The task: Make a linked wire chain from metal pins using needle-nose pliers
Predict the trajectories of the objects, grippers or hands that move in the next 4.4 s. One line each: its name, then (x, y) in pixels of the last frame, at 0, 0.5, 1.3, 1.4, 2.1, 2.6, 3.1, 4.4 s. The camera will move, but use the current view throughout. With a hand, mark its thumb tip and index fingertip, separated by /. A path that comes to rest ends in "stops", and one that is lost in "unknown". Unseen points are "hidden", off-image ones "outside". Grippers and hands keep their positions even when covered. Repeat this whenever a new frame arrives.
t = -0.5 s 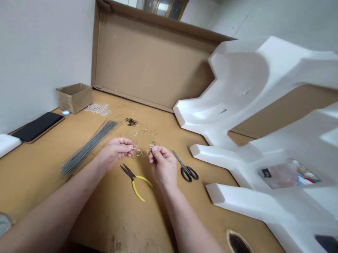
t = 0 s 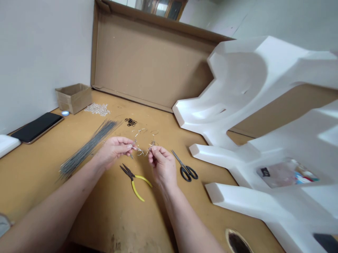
silver linked wire chain loop: (143, 143) (144, 144) (142, 146) (142, 146) (139, 150) (139, 150) (140, 148) (141, 147)
left hand: (136, 147)/(134, 144) (137, 149)/(135, 145) (132, 151)/(131, 150) (131, 150)/(131, 151) (129, 156)/(128, 152) (129, 156)/(125, 151) (130, 155)/(128, 151) (135, 153)/(131, 151)

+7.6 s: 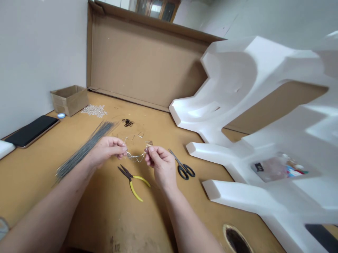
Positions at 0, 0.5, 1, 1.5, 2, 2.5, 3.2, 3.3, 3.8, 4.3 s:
silver linked wire chain loop: (135, 148) (135, 148) (136, 148) (137, 148) (136, 145) (138, 147) (137, 146) (137, 148) (139, 154) (139, 155)
left hand: (129, 150)/(126, 149) (129, 149)/(125, 148) (130, 149)/(127, 150) (132, 150)/(128, 152) (132, 148)/(127, 151) (131, 152)/(129, 154) (133, 151)/(130, 152) (133, 151)/(129, 152) (135, 156)/(132, 155) (133, 158)/(132, 154)
right hand: (148, 145)/(146, 153) (150, 144)/(146, 152) (149, 146)/(147, 155) (151, 146)/(148, 154) (137, 158)/(133, 158) (136, 160)/(130, 160) (137, 158)/(134, 158) (143, 155)/(141, 152) (148, 147)/(148, 156) (148, 146)/(145, 153)

